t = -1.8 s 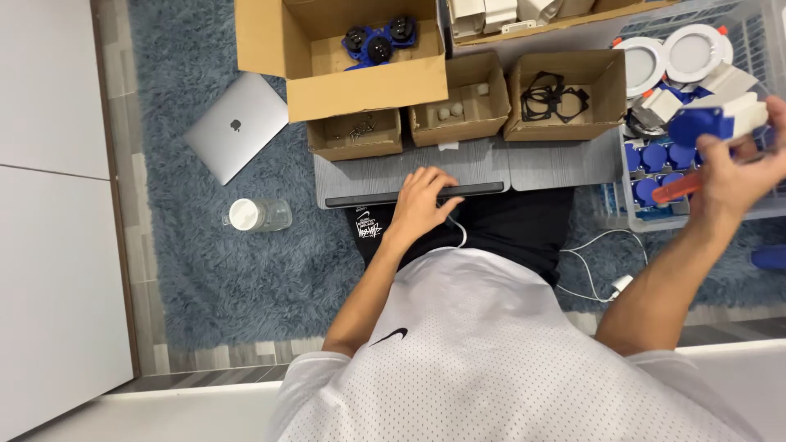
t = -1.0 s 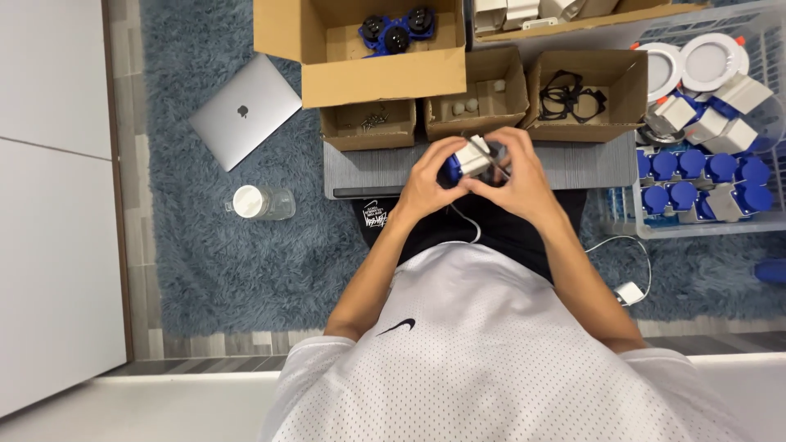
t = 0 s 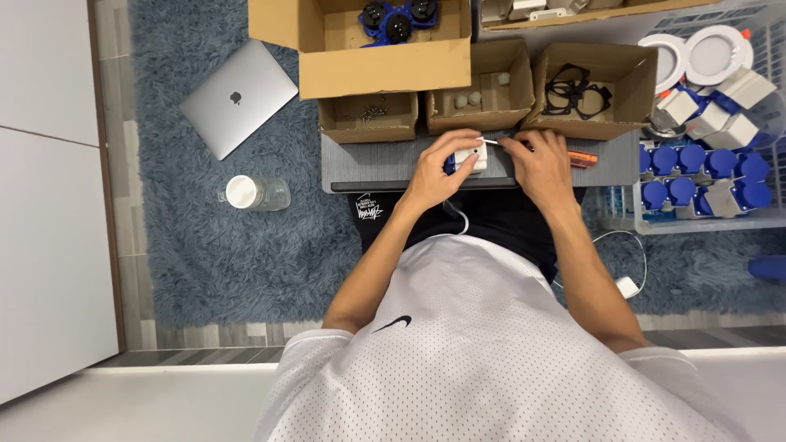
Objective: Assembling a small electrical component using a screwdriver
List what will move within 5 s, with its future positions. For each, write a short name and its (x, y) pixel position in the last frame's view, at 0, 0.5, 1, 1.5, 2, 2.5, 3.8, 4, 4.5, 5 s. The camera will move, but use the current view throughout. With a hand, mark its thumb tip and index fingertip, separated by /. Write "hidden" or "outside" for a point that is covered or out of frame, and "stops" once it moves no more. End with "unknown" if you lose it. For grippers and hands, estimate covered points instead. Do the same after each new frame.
right hand: (509, 146)/(505, 145) (505, 146)/(504, 143) (504, 147)/(505, 143) (466, 175)/(477, 132) stops

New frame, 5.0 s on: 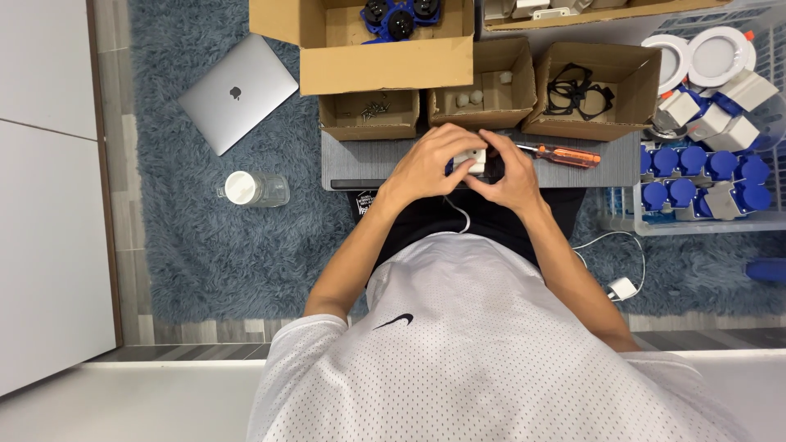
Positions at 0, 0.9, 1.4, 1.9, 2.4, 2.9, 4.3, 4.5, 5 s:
blue and white electrical socket: (469, 158) (470, 159) (466, 157) (465, 158) (464, 157) (464, 158) (458, 176) (434, 175) (432, 175)
small white plastic cap: (473, 153) (473, 154) (452, 126) (439, 114) (440, 110) hidden hidden hidden hidden
left hand: (471, 162)/(487, 146) (477, 161)/(485, 145) (461, 134)/(452, 125) (438, 112)/(449, 101) (433, 101)/(450, 100) (450, 108)/(462, 104) (463, 200)/(458, 159) (457, 202)/(439, 158) (435, 212)/(435, 135)
right hand: (463, 174)/(481, 130) (463, 174)/(481, 131) (461, 174)/(480, 131) (461, 175)/(479, 132) (462, 174)/(478, 133) (460, 175)/(478, 136) (483, 197)/(499, 142) (528, 176)/(540, 144) (554, 169)/(559, 146)

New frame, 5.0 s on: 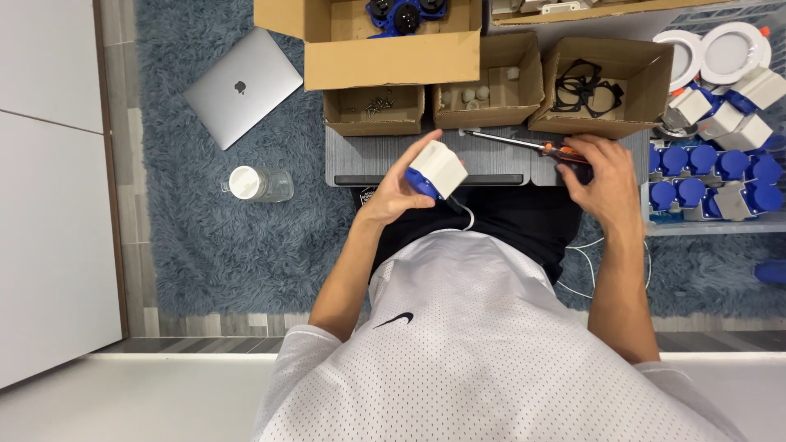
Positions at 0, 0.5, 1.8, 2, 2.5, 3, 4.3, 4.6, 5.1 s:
blue and white electrical socket: (436, 171) (429, 165) (455, 148) stops
orange-handled screwdriver: (544, 147) (558, 153) (566, 159) (565, 157) (562, 157) stops
left hand: (439, 208)/(439, 130) (438, 192)/(430, 138) (476, 167)/(456, 138) (475, 166)/(458, 137) (469, 163)/(461, 133) stops
right hand: (560, 166)/(566, 143) (584, 165)/(595, 150) (614, 151)/(613, 148) (614, 152)/(612, 147) (608, 151)/(608, 147) (597, 153)/(595, 159) (587, 169)/(595, 157) (590, 150)/(583, 164) (588, 164)/(585, 147)

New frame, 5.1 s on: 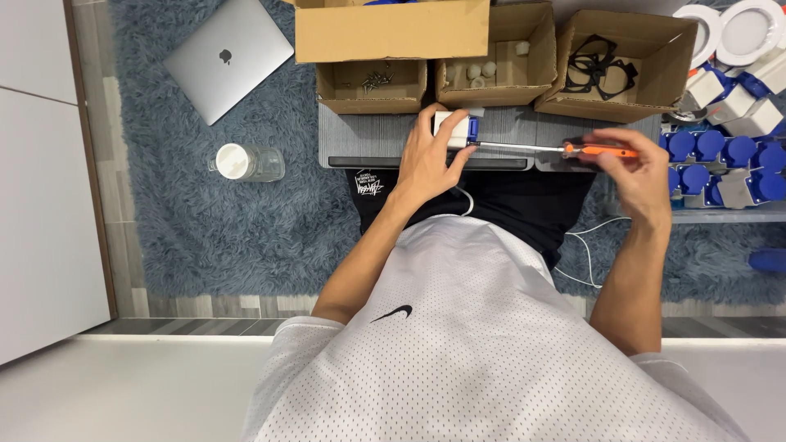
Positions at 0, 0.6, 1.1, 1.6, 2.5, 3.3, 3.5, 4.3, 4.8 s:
right hand: (596, 152)/(594, 134) (589, 164)/(597, 136) (592, 164)/(604, 146) (593, 159)/(599, 148) (609, 138)/(590, 148) (598, 163)/(604, 147) (593, 170)/(605, 146) (588, 173)/(598, 154) (589, 172)/(600, 167)

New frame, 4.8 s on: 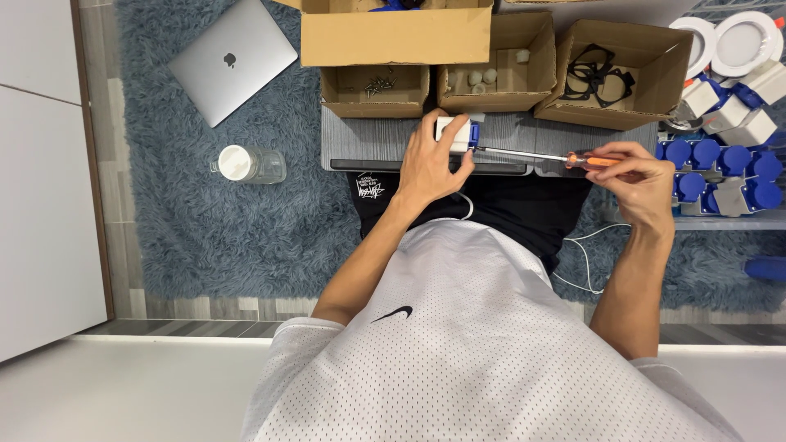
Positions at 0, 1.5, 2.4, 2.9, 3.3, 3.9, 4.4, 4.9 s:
orange-handled screwdriver: (569, 160) (592, 142) (589, 145) (580, 150) (576, 150) (573, 152) (571, 155) (568, 160)
left hand: (468, 153)/(464, 118) (411, 106)/(395, 110) (468, 155)/(457, 137) (476, 157)/(459, 144) (485, 155)/(481, 128) stops
right hand: (588, 179)/(599, 173) (633, 147)/(638, 138) (637, 144)/(640, 141) (628, 147)/(631, 142) (620, 148)/(625, 143) (611, 144)/(606, 151) (603, 166)/(609, 152) (602, 154)/(594, 156)

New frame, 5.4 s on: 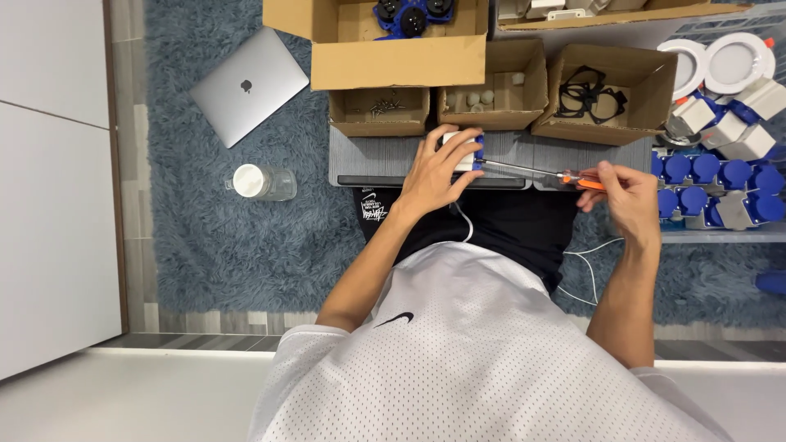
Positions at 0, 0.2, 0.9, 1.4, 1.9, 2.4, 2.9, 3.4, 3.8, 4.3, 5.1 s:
left hand: (482, 172)/(479, 147) (482, 172)/(479, 147) (481, 171)/(480, 141) (480, 169)/(478, 140) (481, 167)/(479, 139) (469, 168)/(474, 144) stops
right hand: (598, 163)/(581, 176) (590, 174)/(586, 170) (591, 174)/(590, 169) (598, 164)/(585, 174) (586, 183)/(596, 164) (585, 174)/(585, 170) (602, 159)/(583, 160) (596, 148)/(585, 162) (586, 169)/(591, 162) stops

